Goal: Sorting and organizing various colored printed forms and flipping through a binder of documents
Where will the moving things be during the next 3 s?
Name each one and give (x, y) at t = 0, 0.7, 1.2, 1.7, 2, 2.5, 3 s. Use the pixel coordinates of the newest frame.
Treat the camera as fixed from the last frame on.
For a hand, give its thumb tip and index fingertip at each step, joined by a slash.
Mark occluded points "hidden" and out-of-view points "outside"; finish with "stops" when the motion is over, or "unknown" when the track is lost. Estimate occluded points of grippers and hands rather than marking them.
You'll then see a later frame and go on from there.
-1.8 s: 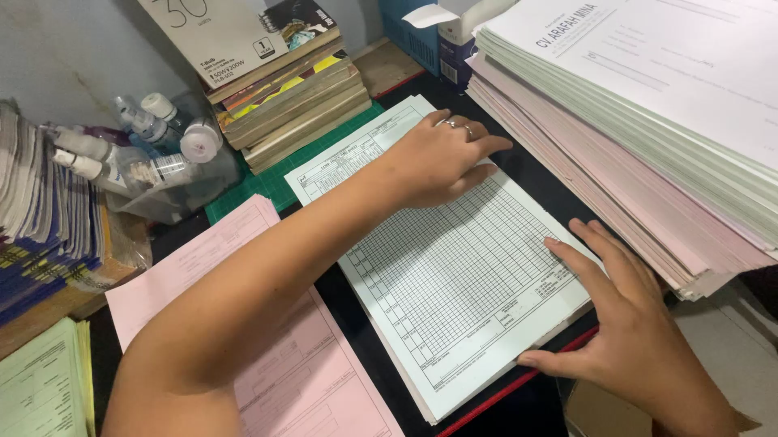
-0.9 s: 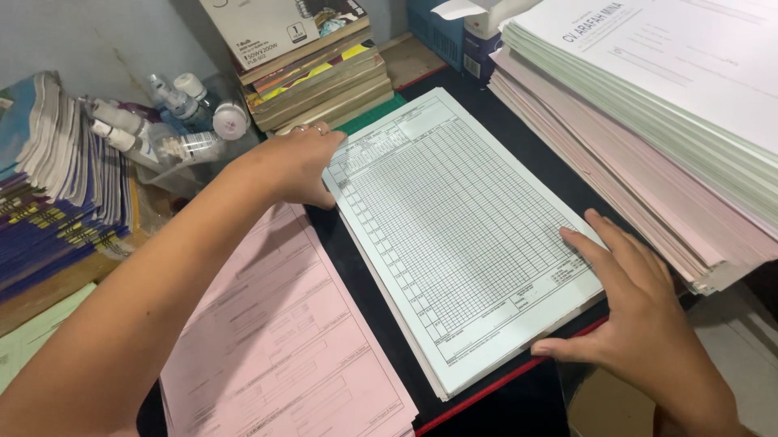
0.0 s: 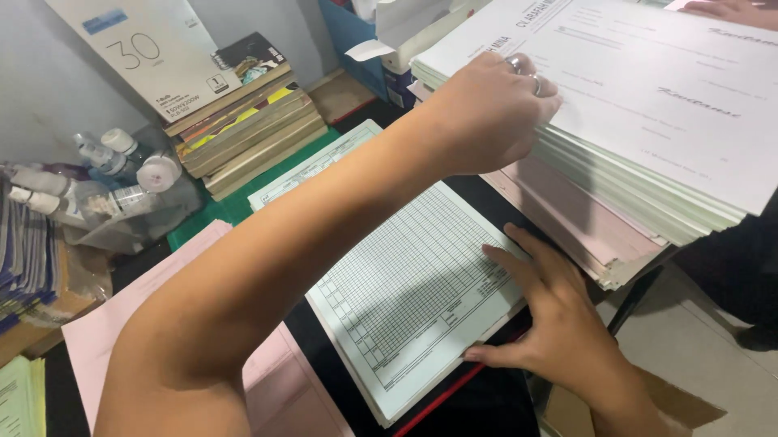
white CV Arafah Mina receipt sheet: (632, 91) (574, 136) (412, 240) (392, 257) (395, 258) stops
left hand: (531, 118)/(537, 113) (480, 128)/(454, 140) (300, 253)/(324, 260) (243, 270)/(277, 238) (226, 243)/(256, 199) (267, 243)/(278, 161) (245, 203)/(284, 142)
right hand: (468, 354)/(488, 249) (472, 353)/(498, 248) (484, 341)/(592, 220) (475, 352)/(508, 228) (475, 351)/(502, 236) (478, 352)/(516, 227) (475, 349)/(502, 235)

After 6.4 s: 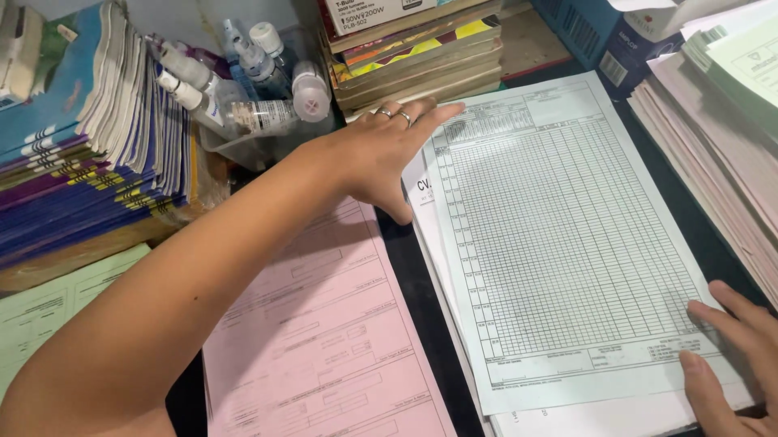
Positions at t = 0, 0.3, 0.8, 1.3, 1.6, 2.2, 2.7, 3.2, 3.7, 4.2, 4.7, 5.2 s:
pale blue grid form sheet: (565, 237) (563, 254) (559, 261) (496, 269) stops
left hand: (401, 223)/(457, 108) (405, 218)/(466, 90) (401, 201)/(461, 78) (221, 283)/(223, 236) (196, 276)/(211, 246) (184, 270)/(199, 246) (164, 281)/(191, 250) (180, 283)/(208, 251) (175, 270)/(199, 246) (185, 275)/(202, 248) (189, 278)/(202, 249) (191, 280)/(203, 248)
right hand: (688, 360)/(693, 303) (709, 350)/(696, 302) (679, 359)/(693, 308) (624, 415)/(621, 369) (384, 382)/(369, 329) (363, 314)/(379, 305) (382, 308)/(376, 294) (383, 306)/(369, 291) (378, 299)/(367, 281) stops

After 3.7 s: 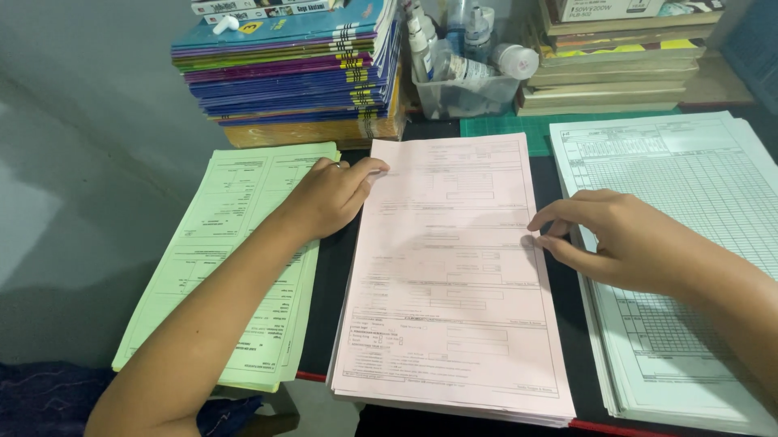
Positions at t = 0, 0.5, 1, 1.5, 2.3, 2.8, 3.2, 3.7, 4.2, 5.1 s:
left hand: (369, 180)/(385, 171) (376, 186)/(388, 173) (378, 189)/(387, 174) (380, 191)/(388, 173) (357, 184)/(378, 168) (372, 195)/(397, 179) (367, 202)/(391, 179) (386, 238)/(388, 191) (411, 341)/(395, 216) (385, 426)/(393, 235)
right hand: (544, 246)/(530, 233) (542, 247)/(527, 227) (542, 247)/(527, 229) (542, 247)/(527, 228) (557, 245)/(529, 226) (552, 255)/(520, 230) (555, 259)/(518, 235) (555, 265)/(519, 244) (550, 267)/(511, 234) outside/(590, 298)

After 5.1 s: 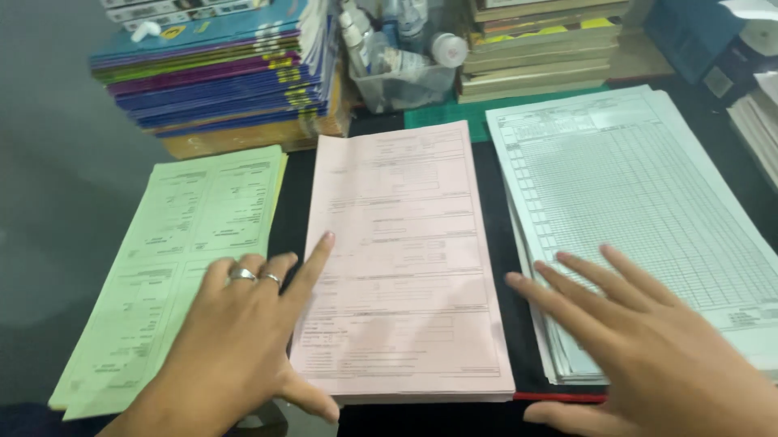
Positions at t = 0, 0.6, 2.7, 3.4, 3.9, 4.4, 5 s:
green printed form sheet: hidden outside (469, 246) (146, 291) (140, 276) (153, 278) (191, 282)
left hand: (337, 425)/(326, 236) (483, 140)/(573, 84) (346, 214)/(338, 223) (93, 265)/(112, 248) (62, 253)/(95, 229) (66, 266)/(97, 235) (80, 215)/(102, 204)
right hand: (525, 419)/(508, 277) (690, 392)/(760, 287) (629, 308)/(585, 273) (196, 319)/(182, 312) (222, 328)/(218, 316) (228, 342)/(244, 333) (266, 224)/(281, 220)

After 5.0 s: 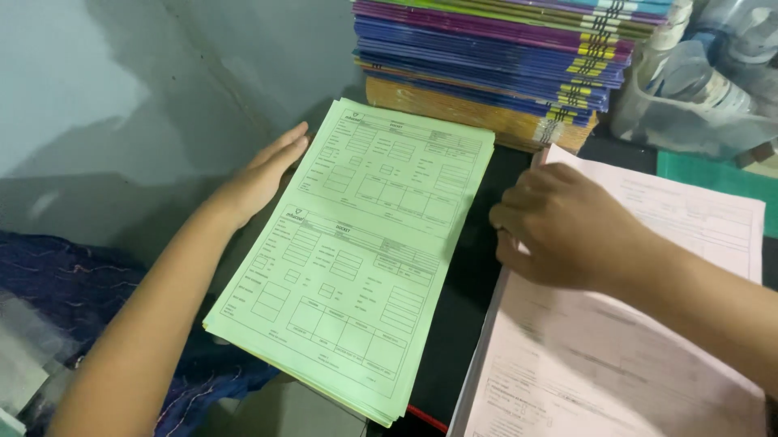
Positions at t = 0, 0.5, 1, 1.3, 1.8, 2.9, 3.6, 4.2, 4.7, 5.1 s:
green printed form sheet: (359, 243) (360, 240) (766, 231) stops
left hand: (304, 140)/(307, 125) (319, 117)/(320, 110) (287, 213)/(272, 162) (407, 288)/(405, 180) (503, 403)/(535, 254) outside unknown
right hand: (494, 235)/(510, 236) (496, 169)/(505, 158) (523, 289)/(540, 272) (700, 404)/(725, 366) outside outside outside outside outside outside

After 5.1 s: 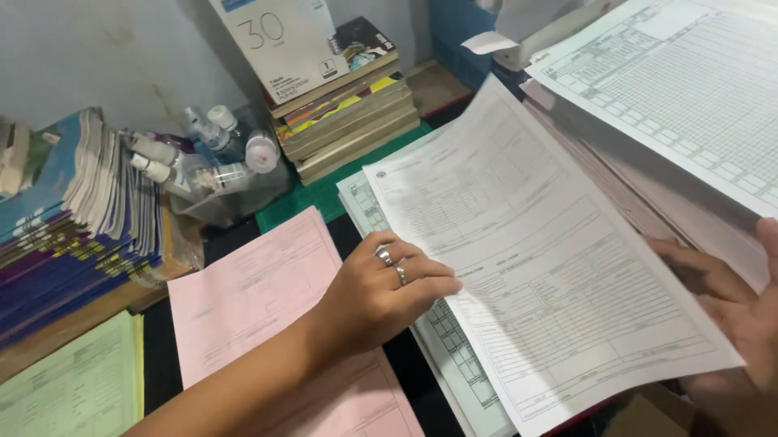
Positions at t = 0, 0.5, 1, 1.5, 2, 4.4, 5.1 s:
white form sheet with tables: (535, 255) (514, 268) (500, 266) (496, 259) (495, 260) (561, 392) (561, 392)
pale blue grid form sheet: (687, 91) (687, 91) (687, 91) (687, 91) (687, 91) (468, 247) (486, 258)
left hand: (438, 277)/(451, 288) (397, 279)/(413, 217) (382, 235)/(376, 146) (373, 261)/(364, 135) (374, 261)/(361, 144) (395, 329)/(397, 265) (372, 176)/(361, 154)
right hand: (748, 259)/(681, 271) (707, 336)/(658, 280) (580, 408)/(574, 277) (574, 335)/(590, 243) (571, 328)/(584, 249) (640, 337)/(637, 291) (611, 325)/(601, 288)

